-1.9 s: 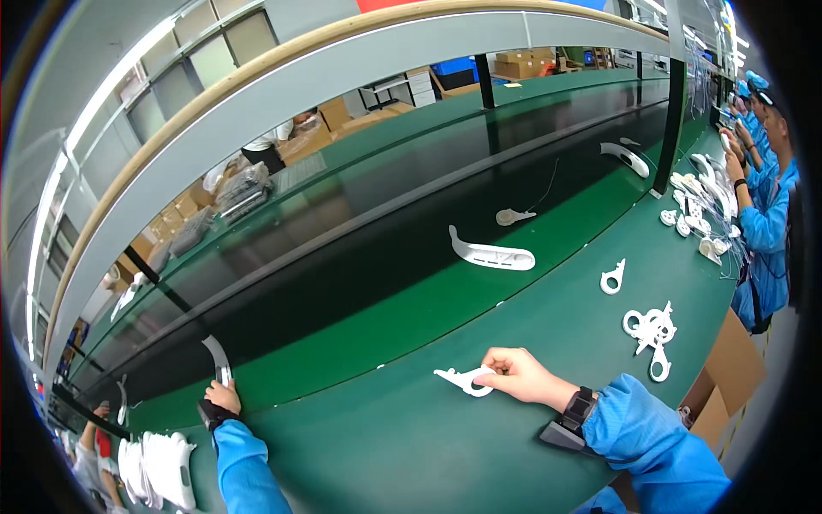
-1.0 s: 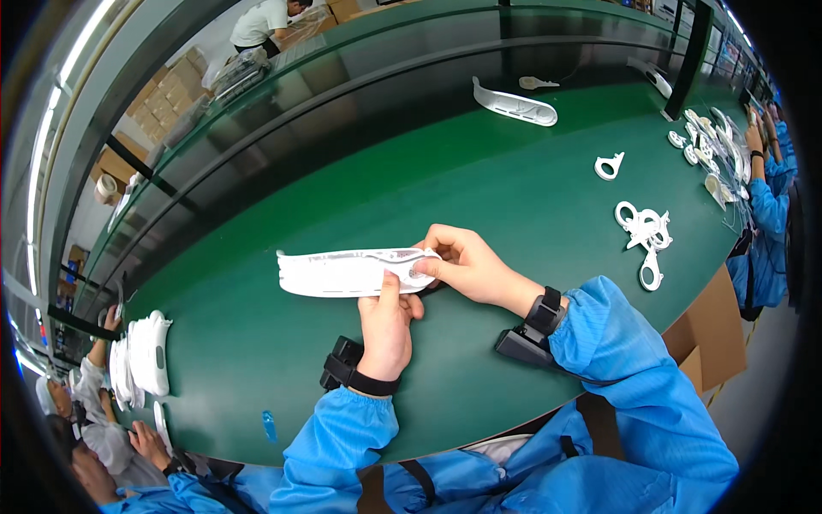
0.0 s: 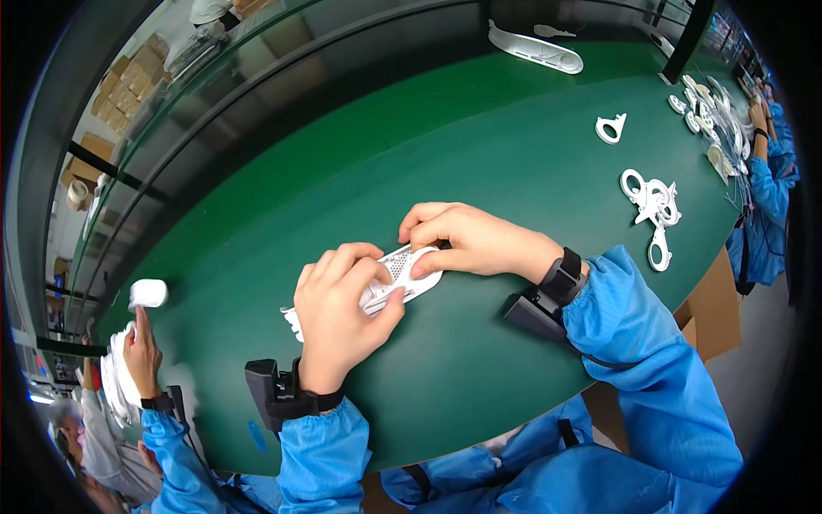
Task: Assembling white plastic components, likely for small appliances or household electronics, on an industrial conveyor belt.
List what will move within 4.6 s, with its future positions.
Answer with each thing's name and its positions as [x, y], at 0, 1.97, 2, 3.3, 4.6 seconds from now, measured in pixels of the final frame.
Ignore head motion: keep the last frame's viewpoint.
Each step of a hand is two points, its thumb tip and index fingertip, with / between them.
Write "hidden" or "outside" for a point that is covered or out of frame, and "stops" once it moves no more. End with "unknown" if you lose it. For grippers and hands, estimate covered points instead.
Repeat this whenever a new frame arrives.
long curved white plastic shell: [370, 290] [416, 113] [417, 108] [616, 34] [616, 34]
left hand: [401, 290]/[385, 288] [400, 276]/[372, 247] [401, 274]/[372, 244] [392, 279]/[378, 252] [384, 285]/[370, 258]
right hand: [418, 277]/[426, 265] [460, 132]/[453, 121] [466, 125]/[458, 112] [637, 236]/[655, 201] [652, 203]/[653, 166]

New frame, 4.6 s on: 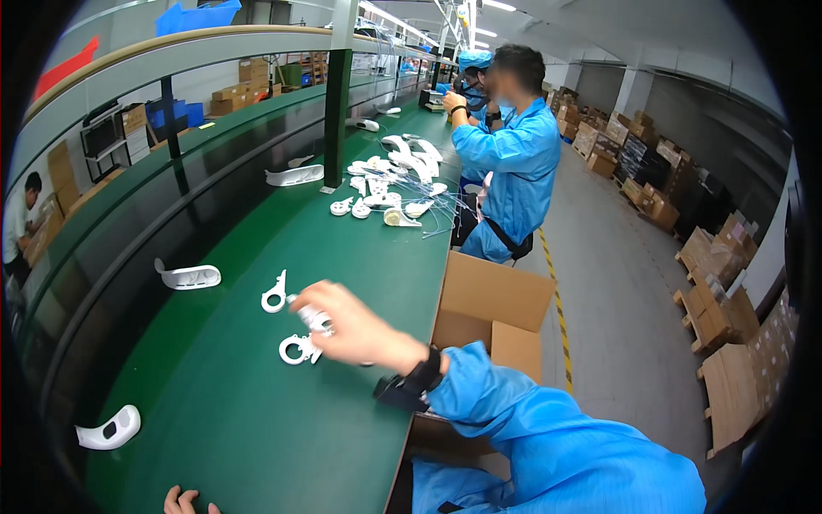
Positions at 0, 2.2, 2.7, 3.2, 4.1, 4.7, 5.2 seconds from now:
long curved white plastic shell: [112, 430] [112, 430] [112, 430] [202, 274] [163, 357] [205, 469] [195, 467]
white plastic ring with pointed tail: [312, 317] hidden [211, 476] [221, 493] [215, 482] [202, 434] hidden
left hand: [211, 505]/[191, 493] [113, 389]/[103, 382] [134, 337]/[147, 335] [203, 317]/[186, 305] [151, 396]/[156, 407] [183, 513]/outside [183, 494]/[158, 475]
right hand: [319, 333]/[298, 309] [211, 477]/[218, 471] [214, 468]/[225, 462] [212, 476]/[219, 471] [218, 469]/[217, 464] [213, 434]/[221, 428] [211, 478]/[206, 467]

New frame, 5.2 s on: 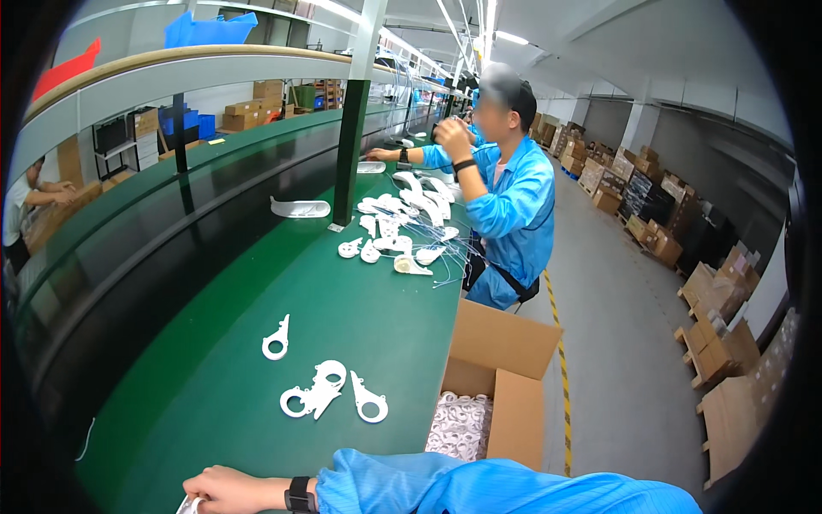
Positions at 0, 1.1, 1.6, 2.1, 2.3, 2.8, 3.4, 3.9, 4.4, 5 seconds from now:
long curved white plastic shell: [189, 506] [192, 513] [192, 512] [193, 512] [192, 510] [194, 512] outside outside outside outside
left hand: outside/[153, 513] outside/[188, 511] outside/[188, 509] outside/[190, 509] outside/[190, 508] outside/[191, 513] outside/[193, 511] outside outside outside
right hand: outside/[199, 506] [209, 511]/[213, 505] [208, 512]/[213, 504] [209, 512]/[214, 504] [209, 513]/[215, 505] outside/[215, 505] [213, 512]/[208, 500] [212, 506]/[210, 495] [220, 513]/[201, 499] [222, 512]/[203, 498]

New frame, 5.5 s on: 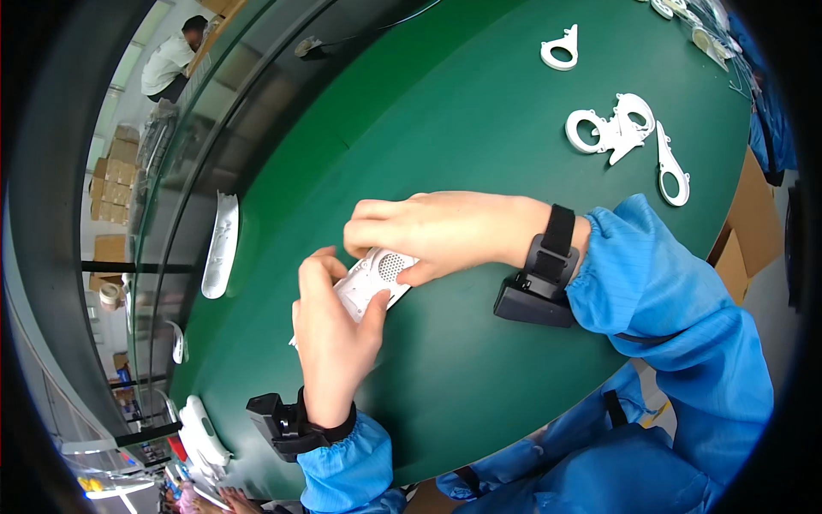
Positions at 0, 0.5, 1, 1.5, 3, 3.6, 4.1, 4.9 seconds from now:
long curved white plastic shell: [362, 290] [341, 317] [299, 155] [287, 44] stops
long curved white plastic shell: [221, 245] [221, 245] [225, 220] [236, 198] [331, 301] [302, 341] [320, 342] [216, 407]
white plastic ring with pointed tail: hidden hidden hidden hidden [363, 188] [372, 167] [396, 83] [383, 155]
white plastic ring with pointed tail: hidden hidden hidden hidden [409, 276] [374, 254] [356, 159] [364, 188]
left hand: [374, 295]/[343, 280] [373, 288]/[353, 272] [235, 244]/[213, 229] [244, 229]/[227, 226] [317, 324]/[304, 311] [277, 347]/[283, 328] [332, 363]/[302, 335] [195, 354]/[192, 340]
right hand: [405, 277]/[374, 254] [376, 268]/[380, 252] [387, 136]/[393, 134] [417, 88]/[413, 47] [347, 215]/[361, 205] [365, 162]/[381, 186] [395, 76]/[387, 92] [387, 167]/[386, 145]

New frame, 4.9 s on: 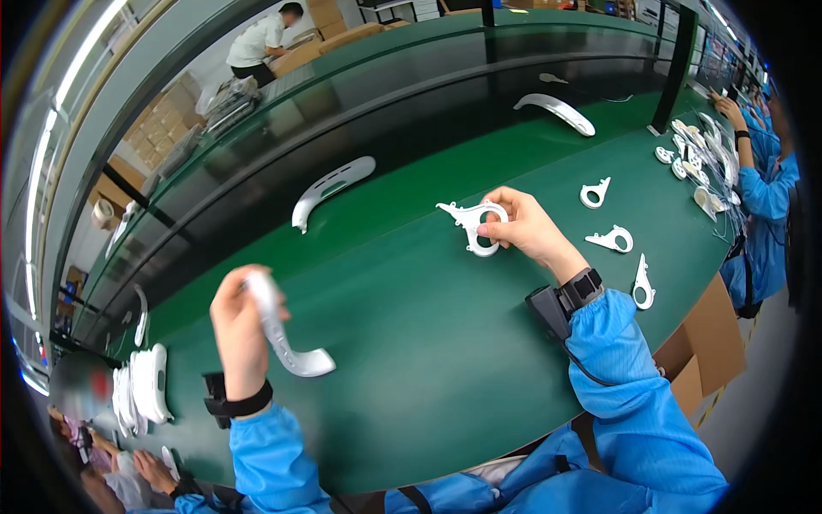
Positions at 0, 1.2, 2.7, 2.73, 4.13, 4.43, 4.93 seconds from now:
long curved white plastic shell: [280, 334] [365, 329] [370, 334] [369, 334] [303, 225] [365, 200] [402, 181]
white plastic ring with pointed tail: [483, 218] [383, 331] [382, 327] [382, 326] hidden hidden hidden
white plastic ring with pointed tail: [473, 231] [460, 238] [460, 238] [460, 238] [444, 256] [474, 218] [492, 219]
long curved white slotted shell: [331, 188] [331, 188] [331, 188] [331, 188] [484, 123] [418, 144] [345, 331]
left hand: [270, 286]/[270, 274] [375, 345]/[365, 345] [366, 343]/[348, 309] [366, 343]/[350, 312] [433, 147]/[432, 142] [359, 196]/[343, 200] [359, 360]/[343, 337]
right hand: [484, 226]/[486, 213] [397, 333]/[388, 321] [391, 340]/[381, 306] [389, 339]/[381, 309] [431, 288]/[435, 264] [488, 228]/[491, 239] [498, 236]/[501, 242]

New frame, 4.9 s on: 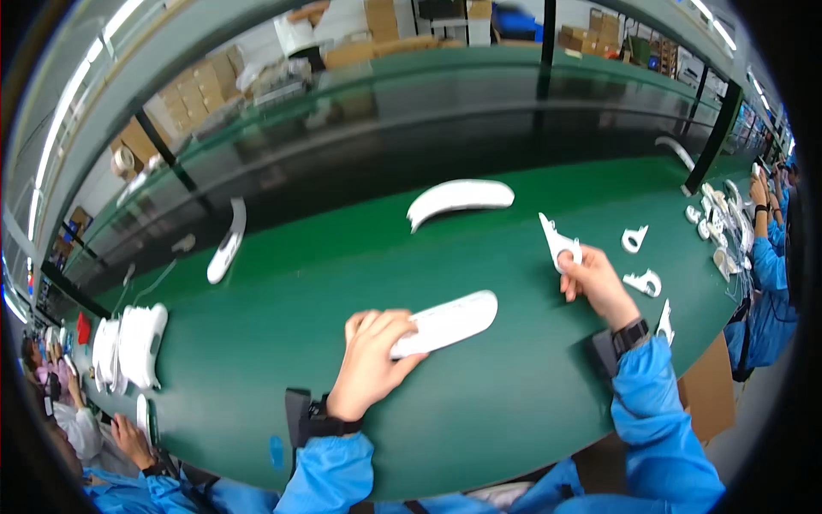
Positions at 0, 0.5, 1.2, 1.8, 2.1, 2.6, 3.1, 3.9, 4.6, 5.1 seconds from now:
white plastic ring with pointed tail: [560, 244] [471, 312] [455, 313] [456, 311] [456, 311] [455, 310] hidden hidden hidden hidden
long curved white slotted shell: [443, 323] [445, 320] [456, 310] [450, 311] [444, 315] [445, 309] [421, 221] [404, 177] stops
white plastic ring with pointed tail: [643, 283] [643, 283] [643, 283] [643, 283] [643, 283] [643, 283] [643, 283] [480, 307] [441, 327] [432, 329]
left hand: [421, 357]/[413, 332] [403, 363]/[401, 335] [434, 333]/[426, 329] [435, 326]/[424, 290] [439, 327]/[431, 307] [442, 329]/[429, 299] [412, 244]/[393, 212] [406, 331]/[384, 299] [394, 310]/[378, 289] [397, 305]/[391, 291]
right hand: [561, 260]/[561, 266] [470, 321]/[482, 325] [462, 318]/[464, 297] [466, 323]/[459, 294] [447, 313]/[464, 305] [447, 313]/[464, 304] [625, 277]/[632, 257] [476, 303]/[475, 288] [433, 314]/[420, 292] [427, 310]/[425, 291]

